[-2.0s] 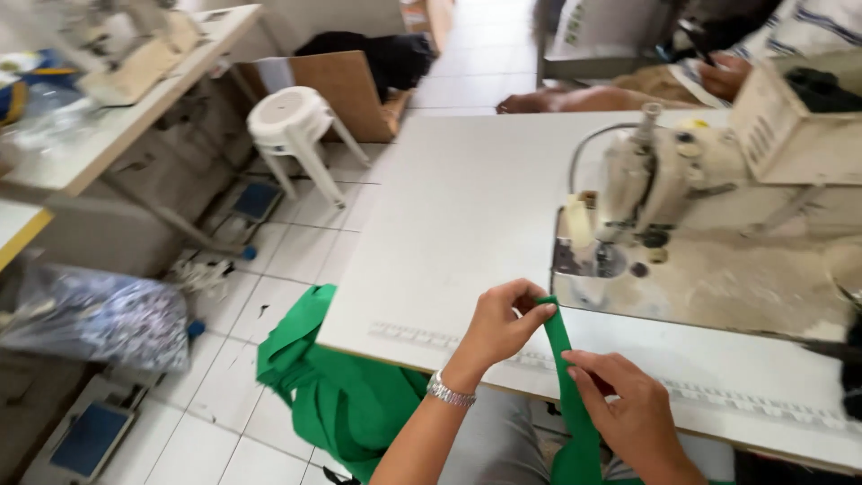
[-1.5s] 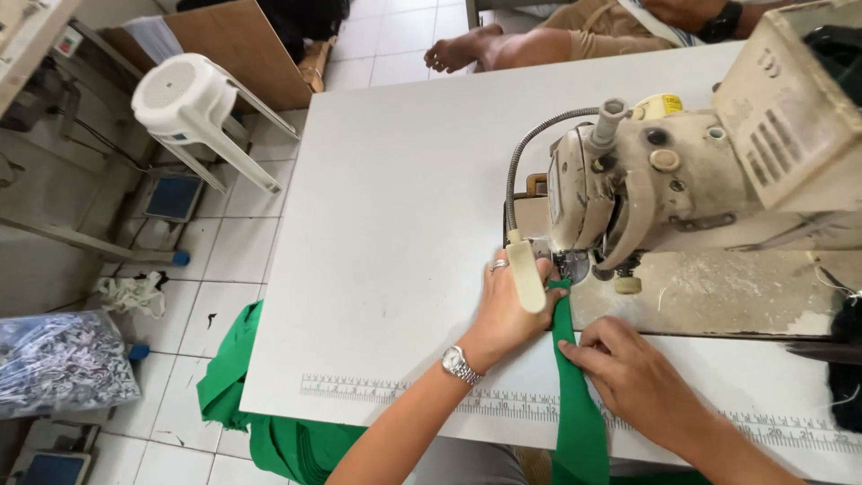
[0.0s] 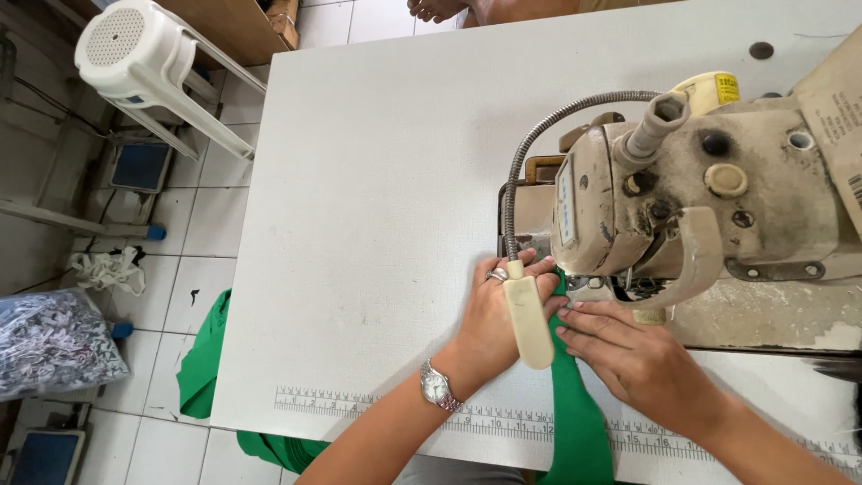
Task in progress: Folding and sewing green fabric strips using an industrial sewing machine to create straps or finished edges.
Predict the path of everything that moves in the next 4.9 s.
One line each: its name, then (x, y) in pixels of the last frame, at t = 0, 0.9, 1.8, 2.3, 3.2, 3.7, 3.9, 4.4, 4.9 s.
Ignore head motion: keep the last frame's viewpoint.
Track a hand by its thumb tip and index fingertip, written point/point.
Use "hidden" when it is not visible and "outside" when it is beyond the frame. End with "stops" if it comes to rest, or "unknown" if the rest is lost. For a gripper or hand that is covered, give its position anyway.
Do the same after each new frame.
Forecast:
long green fabric strip: (575, 404) (572, 403) (581, 402) (583, 398) (590, 428) (546, 458) outside outside (505, 474)
left hand: (561, 299)/(554, 288) (568, 307)/(551, 284) (572, 305)/(559, 286) (572, 301)/(558, 281) outside/(551, 476) outside outside outside outside
right hand: (575, 348)/(557, 330) (629, 233)/(642, 237) unknown

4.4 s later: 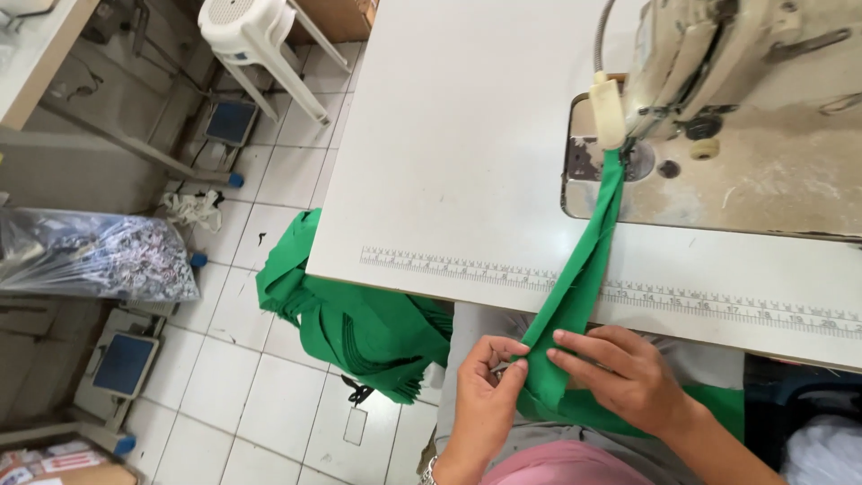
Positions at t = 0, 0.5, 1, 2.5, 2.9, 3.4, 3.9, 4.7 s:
long green fabric strip: (566, 310) (560, 314) (550, 309) (555, 290) (566, 284) (579, 286) (598, 281) (601, 290)
left hand: (520, 361)/(524, 353) (514, 349)/(520, 350) (506, 344)/(511, 355) (541, 364)/(530, 344) (540, 362)/(534, 352) (558, 375)/(551, 367) (591, 390)/(577, 381) (599, 401)/(587, 388)
right hand: (579, 367)/(555, 352) (575, 358)/(546, 355) (564, 362)/(555, 351) (537, 348)/(534, 340) (587, 273)/(582, 268) (609, 235)/(592, 236) (612, 320)/(597, 305) (649, 272)/(641, 253)

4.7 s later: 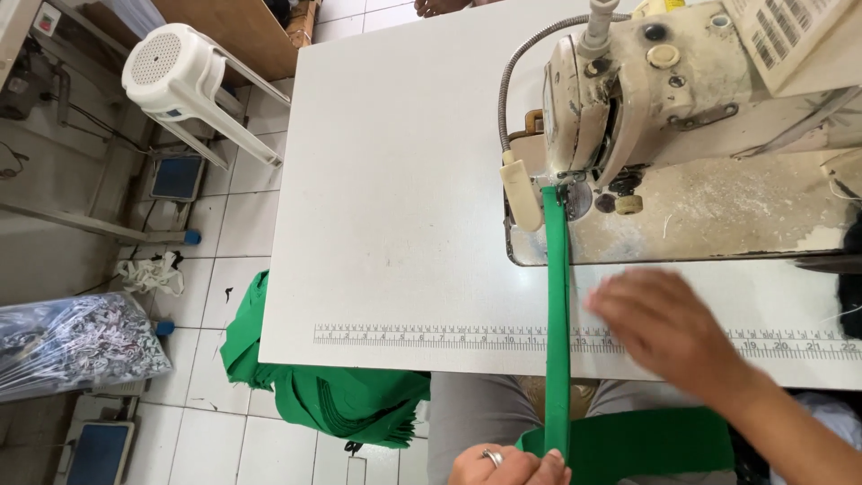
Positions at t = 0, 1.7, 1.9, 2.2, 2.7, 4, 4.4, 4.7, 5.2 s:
long green fabric strip: (558, 344) (554, 332) (556, 333) (558, 332) (563, 338) (558, 311) (554, 303) (550, 293) (558, 293)
right hand: (599, 323)/(587, 307) (570, 244)/(548, 246) (566, 249)/(555, 247) (571, 279)/(555, 280) (579, 318)/(564, 312) (580, 327)/(566, 319) (574, 319)/(562, 311) (568, 301)/(561, 294) (578, 304)/(561, 288)

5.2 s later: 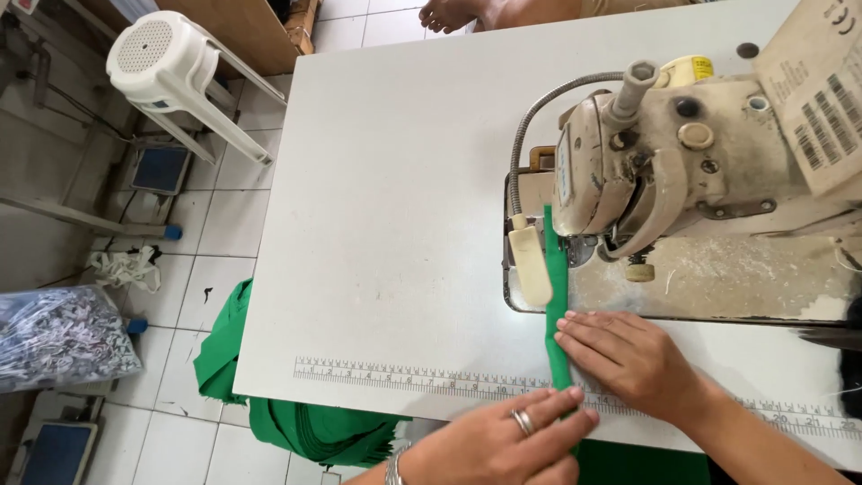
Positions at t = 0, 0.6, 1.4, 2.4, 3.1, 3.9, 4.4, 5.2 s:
long green fabric strip: (556, 348) (551, 381) (570, 364) (565, 359) (555, 356) (553, 356) (554, 336) (581, 356)
left hand: (578, 459)/(580, 448) outside (558, 268)/(558, 276) (551, 273)/(567, 283) (554, 281)/(569, 278) (546, 309)/(563, 292) (576, 391)/(563, 396) (546, 269)/(540, 268)
right hand: (575, 356)/(559, 338) outside/(540, 465) outside/(566, 446) (573, 454)/(561, 440) (560, 458)/(544, 439) (560, 460)/(544, 436) (575, 446)/(567, 447) (631, 470)/(598, 438)

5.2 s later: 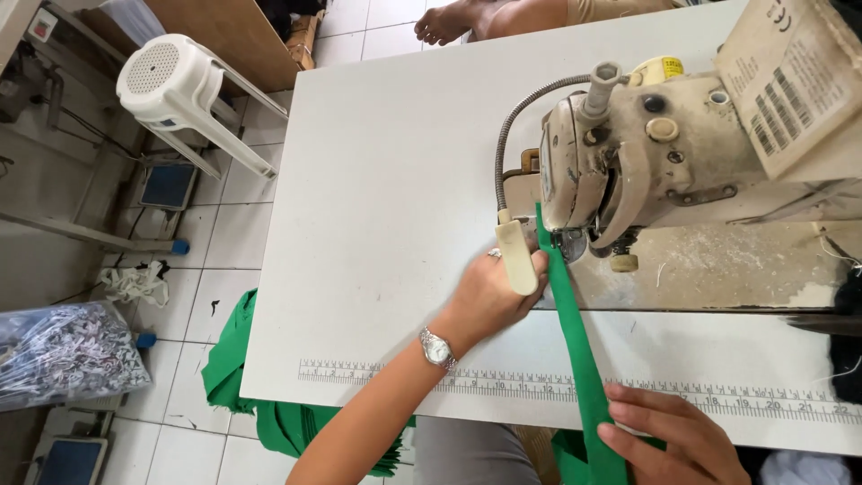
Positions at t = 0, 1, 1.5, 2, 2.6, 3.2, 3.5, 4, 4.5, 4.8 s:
long green fabric strip: (578, 348) (568, 342) (556, 340) (561, 337) (559, 312) (551, 348) (551, 349) (547, 352) (544, 346) (545, 340)
left hand: (543, 266)/(538, 265) (544, 266)/(561, 273) (545, 283)/(561, 260) (543, 283)/(553, 277) (586, 360)/(565, 347) (534, 366)/(543, 344) (541, 288)/(551, 284) (548, 300)/(561, 295) (554, 289)/(546, 291) (577, 254)/(555, 263)
right hand: (628, 455)/(595, 425) (601, 457)/(576, 433) (568, 448)/(555, 434) (571, 447)/(559, 433) (556, 420)/(560, 422) (556, 436)/(544, 420) (548, 423)/(544, 412) (543, 428)/(535, 415) (536, 409)/(531, 406) (547, 408)/(537, 394)

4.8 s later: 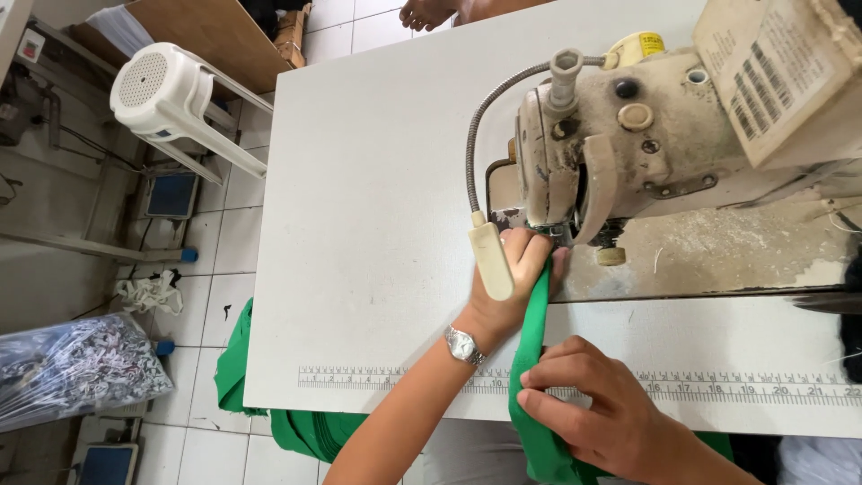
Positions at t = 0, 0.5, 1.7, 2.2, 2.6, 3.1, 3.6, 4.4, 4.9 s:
long green fabric strip: (531, 339) (528, 337) (552, 343) (550, 334) (549, 339) (545, 350) (549, 348) (546, 338) (555, 337)
left hand: (562, 246)/(540, 257) (548, 252)/(547, 249) (532, 315)/(551, 264) (534, 301)/(549, 253) (534, 292)/(550, 272) (547, 298)/(553, 296) (544, 290)/(553, 298) (547, 283)/(559, 291) (541, 277)/(554, 283)
right hand: (534, 410)/(522, 398) (534, 410)/(516, 398) (572, 460)/(552, 434) (570, 444)/(553, 422) (564, 435)/(550, 419) (542, 433)/(539, 422) (559, 442)/(543, 421) (559, 413)/(543, 396) (572, 399)/(554, 384)

